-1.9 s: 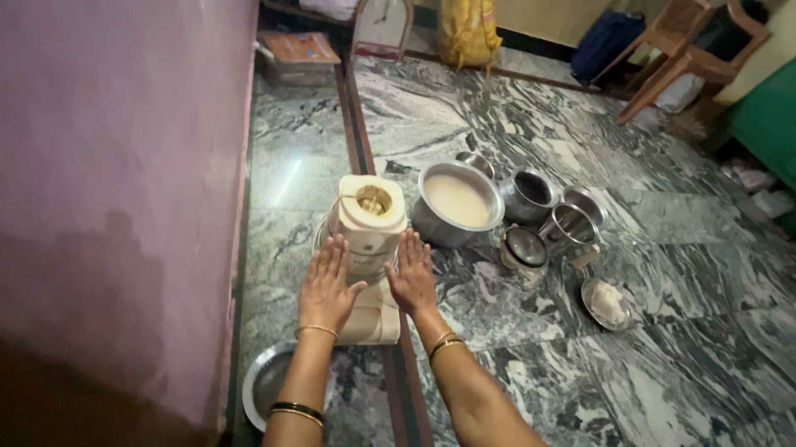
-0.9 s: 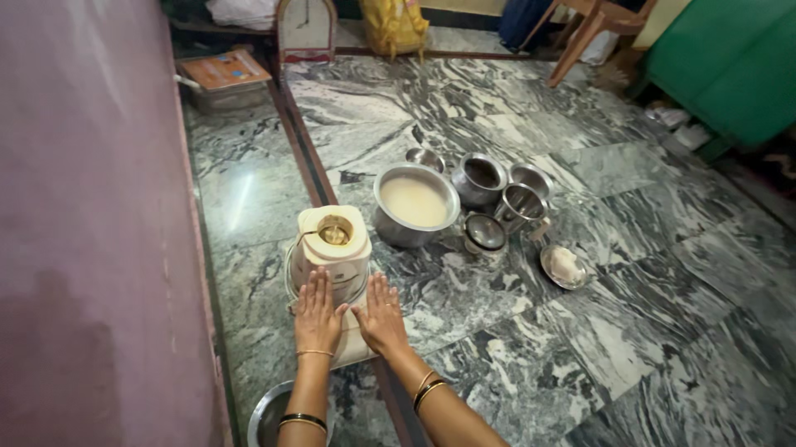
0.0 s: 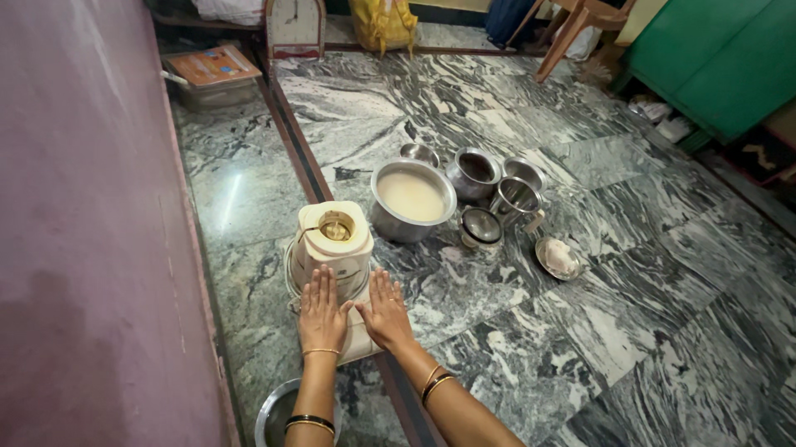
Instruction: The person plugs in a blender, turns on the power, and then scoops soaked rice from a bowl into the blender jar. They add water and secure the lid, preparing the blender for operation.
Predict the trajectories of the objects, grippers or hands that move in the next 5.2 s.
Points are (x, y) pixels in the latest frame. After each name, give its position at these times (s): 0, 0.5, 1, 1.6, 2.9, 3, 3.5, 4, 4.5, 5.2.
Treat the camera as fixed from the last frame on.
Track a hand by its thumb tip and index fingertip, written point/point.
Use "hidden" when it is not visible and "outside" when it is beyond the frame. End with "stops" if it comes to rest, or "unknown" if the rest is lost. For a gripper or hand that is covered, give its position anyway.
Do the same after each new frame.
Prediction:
grey power cord with plug: (291, 271) (291, 271) (291, 271) (291, 271) (370, 219) (371, 227) (302, 250) (268, 236) (233, 149) (225, 163)
left hand: (352, 300)/(328, 269) (348, 302)/(321, 272) (332, 319)/(302, 287) (320, 318)/(302, 291) (327, 263)/(340, 258) (324, 271)/(338, 265) (286, 268)/(277, 248) (287, 239)/(265, 229) (258, 197)/(263, 176) (261, 198)/(262, 182)
right hand: (358, 304)/(375, 273) (357, 301)/(372, 271) (351, 323)/(364, 292) (346, 331)/(347, 328) (395, 273)/(431, 253) (399, 270)/(437, 249) (372, 301)/(370, 303) (303, 362)/(302, 359) (285, 242)/(276, 240) (401, 213)/(399, 209)

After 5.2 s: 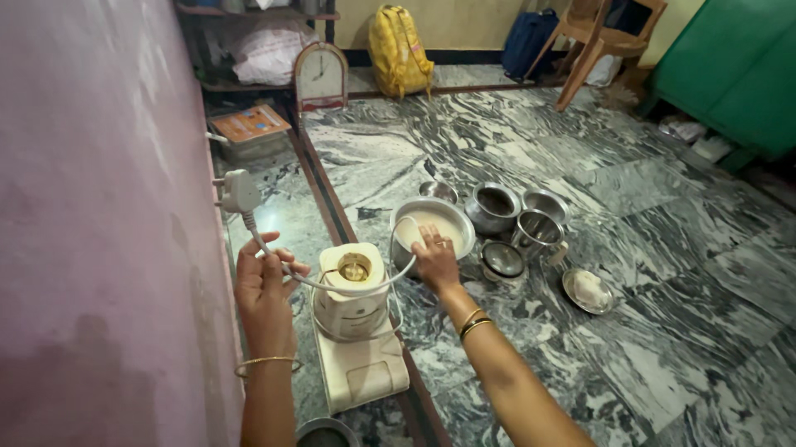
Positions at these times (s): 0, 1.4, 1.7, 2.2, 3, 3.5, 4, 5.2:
grey power cord with plug: (249, 217) (282, 231) (272, 296) (265, 304) (272, 226) (313, 187) (293, 32) hidden
left hand: (274, 253)/(276, 237) (255, 263)/(256, 252) (268, 285)/(260, 270) (291, 260)/(289, 262) (313, 208)/(317, 197) (345, 186)/(347, 174) outside unknown
right hand: (417, 252)/(416, 248) (329, 318)/(327, 327) (327, 232)/(318, 230) (449, 189)/(438, 176) (475, 299)/(473, 295) (471, 314)/(465, 308) (477, 325)/(479, 326) unknown

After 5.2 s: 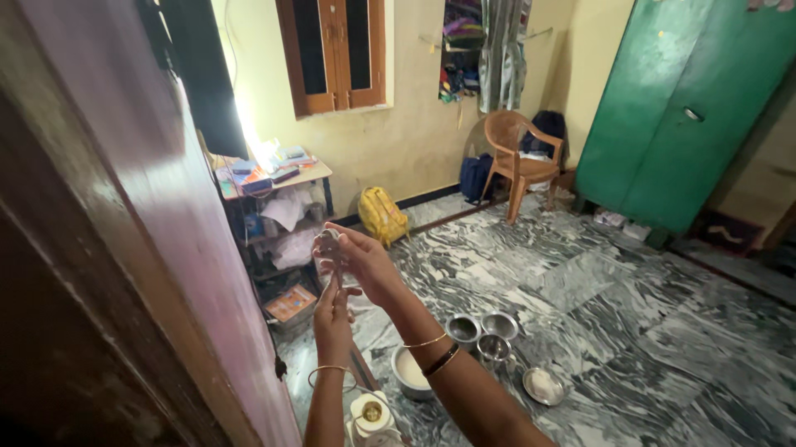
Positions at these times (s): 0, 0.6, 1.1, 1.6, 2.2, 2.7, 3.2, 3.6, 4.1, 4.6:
grey power cord with plug: (328, 243) (287, 178) (200, 84) outside outside outside outside outside outside outside
left hand: (343, 291)/(340, 269) (294, 228)/(295, 223) (222, 219)/(175, 202) (213, 196)/(167, 170) (248, 170)/(204, 139) (223, 113)/(169, 80) (208, 133)/(171, 91) (209, 132)/(170, 90) (208, 140)/(164, 94) (208, 142)/(165, 96)
right hand: (343, 235)/(327, 225) (295, 188)/(287, 174) (204, 97)/(204, 82) (142, 13)/outside (154, 5)/outside outside outside outside outside (155, 5)/outside

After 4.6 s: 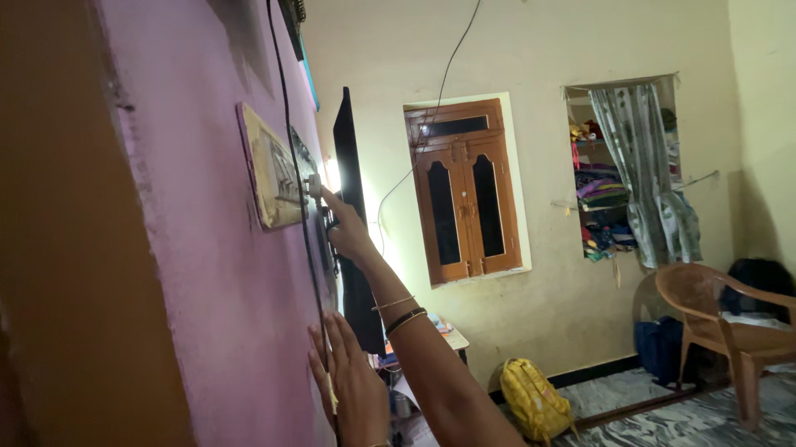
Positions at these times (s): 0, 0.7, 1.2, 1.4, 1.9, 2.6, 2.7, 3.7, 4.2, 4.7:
grey power cord with plug: (313, 186) (310, 188) (315, 187) (313, 192) (308, 191) hidden hidden outside stops
left hand: (364, 357)/(332, 313) (364, 350)/(334, 313) (351, 360)/(331, 317) (351, 361)/(329, 317) (346, 371)/(326, 320) (342, 376)/(324, 328) (342, 374)/(324, 328) (345, 388)/(318, 355) outside/(338, 414) outside
right hand: (338, 231)/(318, 184) (337, 224)/(318, 185) (335, 239)/(324, 190) (336, 244)/(321, 197) (335, 240)/(323, 181) (315, 240)/(310, 177) (312, 244)/(309, 180) (347, 340)/(348, 302) (369, 408)/(369, 365) outside

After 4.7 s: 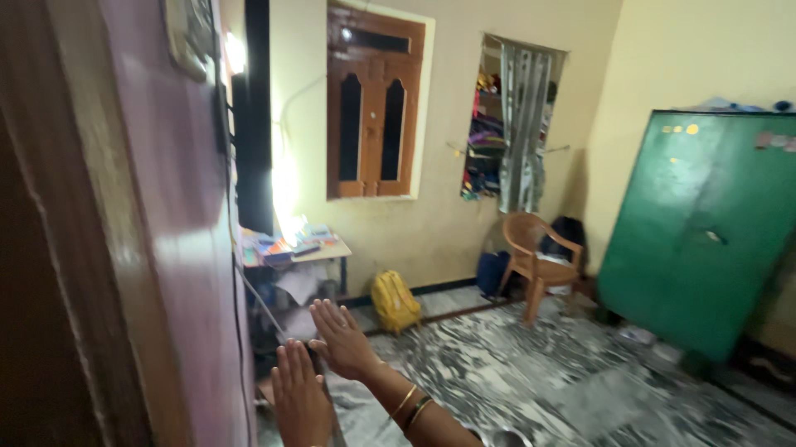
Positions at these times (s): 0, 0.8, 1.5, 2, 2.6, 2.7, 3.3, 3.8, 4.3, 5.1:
left hand: (322, 376)/(298, 340) (377, 436)/(351, 401) outside outside outside outside outside outside outside outside
right hand: (313, 343)/(316, 307) (380, 394)/(380, 358) outside outside outside outside outside outside outside outside

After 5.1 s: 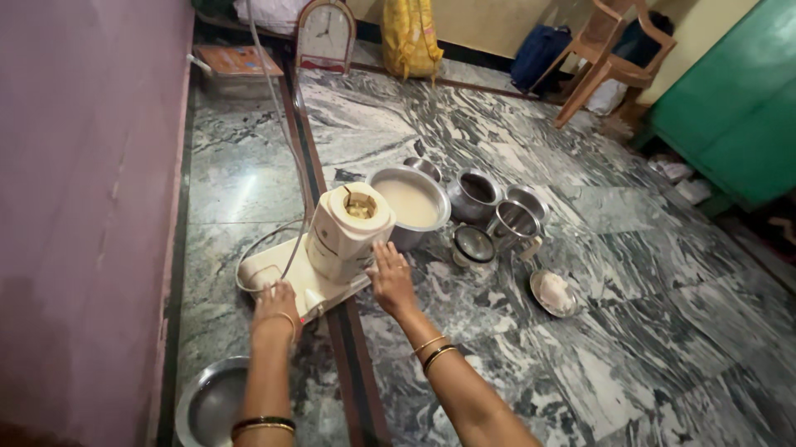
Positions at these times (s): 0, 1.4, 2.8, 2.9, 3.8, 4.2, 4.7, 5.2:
empty steel pot: (224, 404) (224, 404) (224, 404) (224, 404) (240, 389) (268, 393) (384, 352) (449, 337)
left hand: (292, 316)/(285, 283) (345, 329)/(335, 278) (356, 282)/(336, 249) (355, 283)/(336, 251) (353, 287)/(338, 254) (355, 289)/(340, 256) (352, 295)/(337, 263) (354, 298)/(339, 267)
right hand: (368, 269)/(377, 243) (379, 349)/(387, 308) (371, 279)/(382, 251) (369, 285)/(378, 263) (263, 384)/(255, 372) (296, 380)/(292, 363) (412, 344)/(416, 332) (475, 338)/(481, 332)

